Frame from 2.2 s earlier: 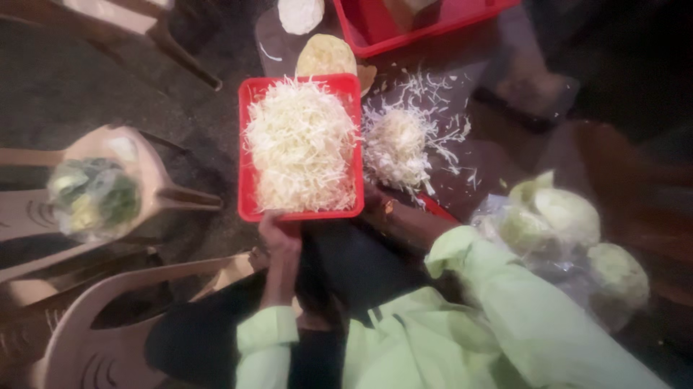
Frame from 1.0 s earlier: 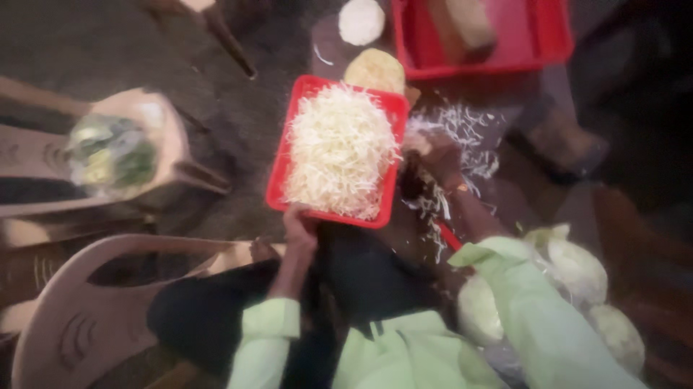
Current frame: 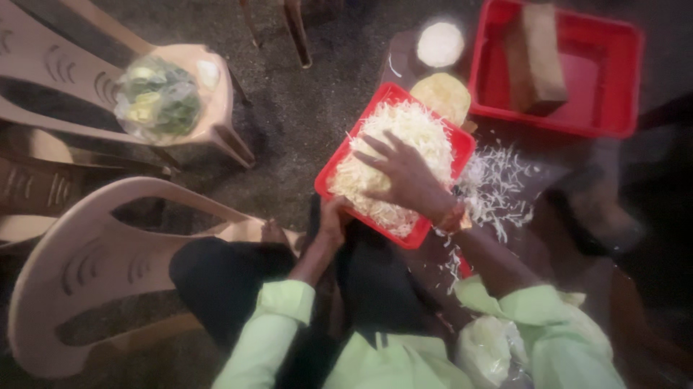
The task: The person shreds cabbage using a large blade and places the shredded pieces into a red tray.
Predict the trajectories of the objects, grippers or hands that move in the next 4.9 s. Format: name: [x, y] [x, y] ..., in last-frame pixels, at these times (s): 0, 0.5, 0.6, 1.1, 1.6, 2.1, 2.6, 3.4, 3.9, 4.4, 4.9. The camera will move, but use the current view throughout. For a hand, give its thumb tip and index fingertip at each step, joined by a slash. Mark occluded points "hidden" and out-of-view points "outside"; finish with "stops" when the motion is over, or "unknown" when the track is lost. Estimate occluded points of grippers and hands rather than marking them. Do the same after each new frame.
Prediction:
small red tray of shredded cabbage: [395, 165] [387, 155] [386, 155] [387, 154] [384, 153] [386, 150] [389, 150] [391, 161] [391, 160] [390, 155] [386, 151]
loose pile of shredded cabbage: [493, 189] [493, 160] [494, 168] [485, 160] [466, 173] [464, 174] [466, 168] [499, 147] [434, 173] hidden hidden
red-handled knife: [465, 267] [465, 267] [465, 267] [465, 267] [465, 267] [465, 267] [465, 267] [465, 267] [465, 267] [465, 267] [480, 280]
left hand: [348, 201]/[350, 187] [338, 199]/[343, 193] [339, 199]/[342, 194] [339, 198]/[339, 196] [338, 200]/[341, 192] [340, 198]/[341, 192] [343, 196]/[347, 190] [345, 201]/[348, 199] [346, 202]/[350, 199] [341, 202]/[343, 203] [340, 198]/[341, 196]
right hand: [362, 200]/[355, 155] [472, 160]/[503, 137] [486, 185]/[537, 174] [471, 177]/[524, 145] [461, 177]/[487, 141] [450, 183]/[458, 143] [430, 208]/[432, 163] [484, 143]/[487, 138] [435, 166]/[428, 168] [477, 165]/[482, 150] [488, 266]/[496, 259]

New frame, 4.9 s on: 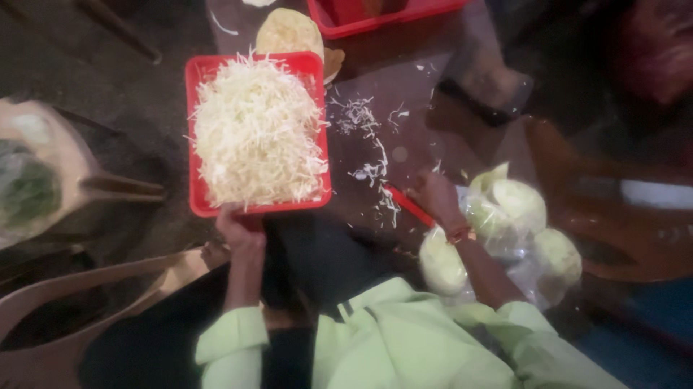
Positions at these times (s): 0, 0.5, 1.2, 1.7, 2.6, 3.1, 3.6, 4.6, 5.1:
red-handled knife: [410, 206] [403, 202] [414, 184] stops
left hand: [237, 202]/[237, 200] [237, 204]/[236, 192] [238, 206]/[236, 188] [240, 205]/[239, 192] [242, 196]/[241, 185] [242, 196]/[242, 188] [243, 195]/[243, 183] [246, 195]/[245, 182] [245, 200]/[244, 193]
right hand: [406, 192]/[411, 182] [409, 213]/[415, 190] [412, 196]/[427, 158] [348, 204]/[386, 170] [326, 132]/[329, 83] [316, 116]/[315, 98] [324, 122]/[324, 92] [315, 115]/[314, 106] [338, 118]/[353, 94]

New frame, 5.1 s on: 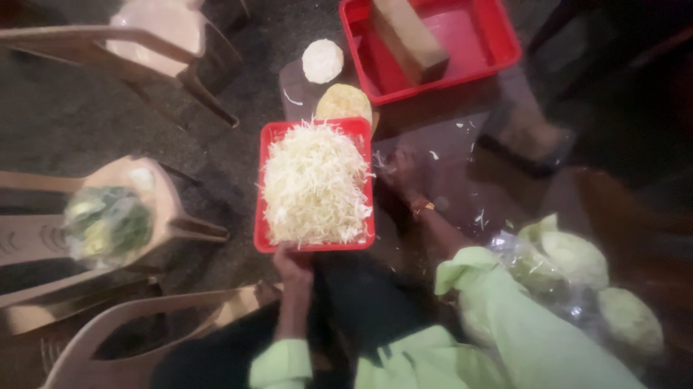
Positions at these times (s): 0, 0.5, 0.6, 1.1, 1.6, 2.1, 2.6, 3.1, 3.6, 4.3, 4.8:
right hand: [379, 170]/[393, 149] [381, 171]/[374, 160] [389, 163]/[386, 157] [333, 134]/[338, 126] [327, 148]/[327, 133] [468, 185]/[509, 203] [434, 171]/[470, 156] [411, 151]/[435, 125] [387, 198]/[376, 188] [398, 160]/[394, 151] [373, 167]/[368, 152]

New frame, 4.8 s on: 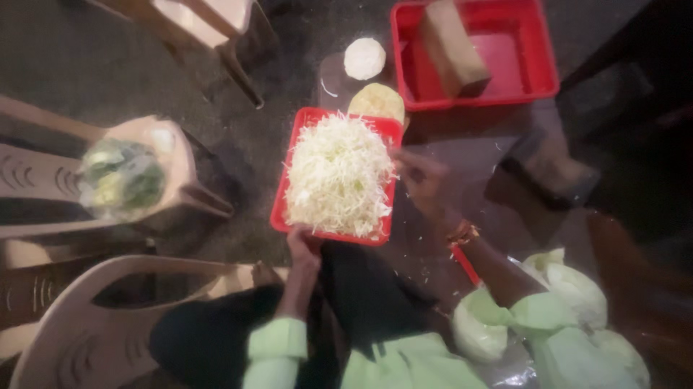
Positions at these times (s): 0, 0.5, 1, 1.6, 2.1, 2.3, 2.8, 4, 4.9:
small red tray of shredded cabbage: [338, 176] [295, 166] [268, 171] [271, 168] [278, 168] [287, 169] [307, 167] [331, 172] [324, 172]
left hand: [306, 225]/[307, 224] [267, 221]/[268, 220] [252, 227]/[248, 210] [255, 225]/[252, 207] [263, 225]/[262, 207] [265, 223]/[262, 197] [279, 216]/[284, 197] [296, 210]/[298, 195] [281, 221]/[282, 221]
right hand: [403, 158]/[401, 143] [391, 195]/[420, 168] [362, 175]/[376, 153] [356, 176]/[358, 169] [349, 189]/[344, 182] [355, 188]/[351, 181] [383, 185]/[381, 182] [372, 170]/[373, 165] [411, 189]/[412, 173]

